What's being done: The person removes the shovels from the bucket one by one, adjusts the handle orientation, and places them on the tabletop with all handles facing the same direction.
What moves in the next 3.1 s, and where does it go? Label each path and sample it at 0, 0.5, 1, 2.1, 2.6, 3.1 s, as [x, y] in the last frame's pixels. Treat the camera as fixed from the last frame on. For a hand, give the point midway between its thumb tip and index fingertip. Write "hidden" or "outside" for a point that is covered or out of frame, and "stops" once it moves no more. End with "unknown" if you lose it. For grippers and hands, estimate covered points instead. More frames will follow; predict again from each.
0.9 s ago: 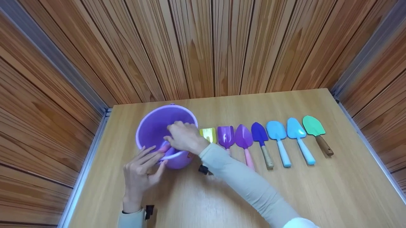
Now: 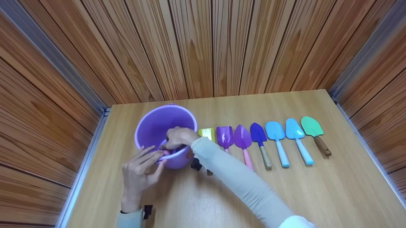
purple square shovel with pink handle: [167, 151] [168, 149] [172, 145] [201, 118] [236, 120] [270, 119]
right hand: [170, 149] [171, 147] [174, 141] [207, 122] [242, 125] [275, 124]

